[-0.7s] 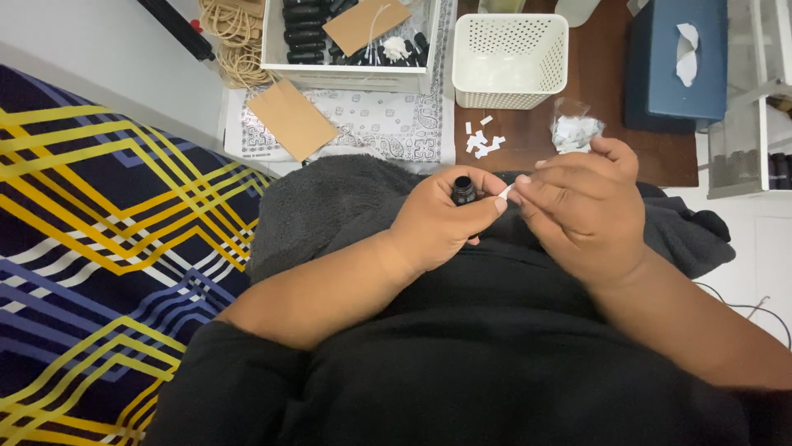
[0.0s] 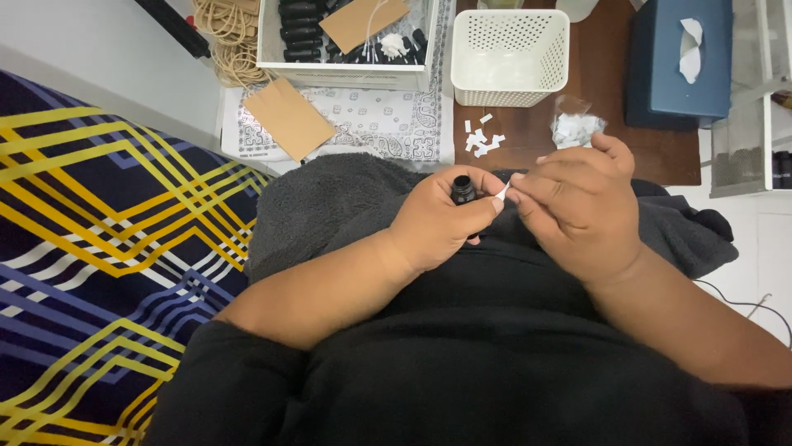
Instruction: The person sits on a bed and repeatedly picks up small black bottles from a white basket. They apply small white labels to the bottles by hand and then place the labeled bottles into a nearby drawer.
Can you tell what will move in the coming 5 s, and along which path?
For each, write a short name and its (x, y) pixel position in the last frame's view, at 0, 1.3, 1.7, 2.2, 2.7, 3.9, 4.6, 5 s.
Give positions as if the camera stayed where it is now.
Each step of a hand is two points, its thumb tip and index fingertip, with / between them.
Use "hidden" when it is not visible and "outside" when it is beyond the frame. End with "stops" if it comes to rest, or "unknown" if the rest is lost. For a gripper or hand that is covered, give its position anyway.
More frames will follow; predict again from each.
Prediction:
small black bottle: (464, 191) (473, 182) (471, 166) (472, 128) (486, 129) (485, 177) (494, 180) (493, 182)
small label with white lettering: (505, 191) (499, 181) (498, 170) (514, 142) (533, 133) (491, 201) stops
white label backing strip: (502, 193) (497, 183) (493, 172) (493, 129) hidden (512, 115) stops
left hand: (500, 201)/(502, 200) (491, 185)/(504, 165) (490, 174)/(493, 163) (490, 132)/(488, 130) (490, 121)/(488, 115) (488, 213)/(476, 151) (497, 217)/(490, 159) (489, 213)/(489, 163)
right hand: (512, 191)/(516, 185) (503, 195)/(504, 195) (506, 173)/(503, 173) (523, 147)/(524, 145) (539, 137)/(543, 137) (501, 198)/(506, 200) stops

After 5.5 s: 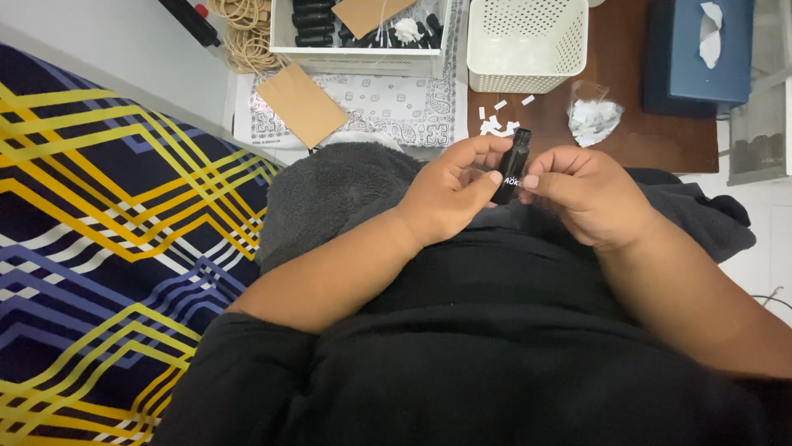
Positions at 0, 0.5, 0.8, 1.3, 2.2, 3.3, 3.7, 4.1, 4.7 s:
left hand: (496, 174)/(507, 146) (501, 172)/(507, 141) (508, 178)/(509, 139) (502, 177)/(510, 134) (508, 170)/(510, 138) (503, 172)/(507, 141) (508, 173)/(513, 147) (509, 176)/(516, 150) (504, 188)/(512, 155)
right hand: (521, 180)/(526, 181) (520, 175)/(527, 175) (522, 174)/(528, 174) (529, 170)/(534, 170) (520, 171)/(525, 172) (510, 174)/(510, 171) (503, 180)/(518, 196) (510, 181)/(520, 200) (507, 187)/(516, 202)

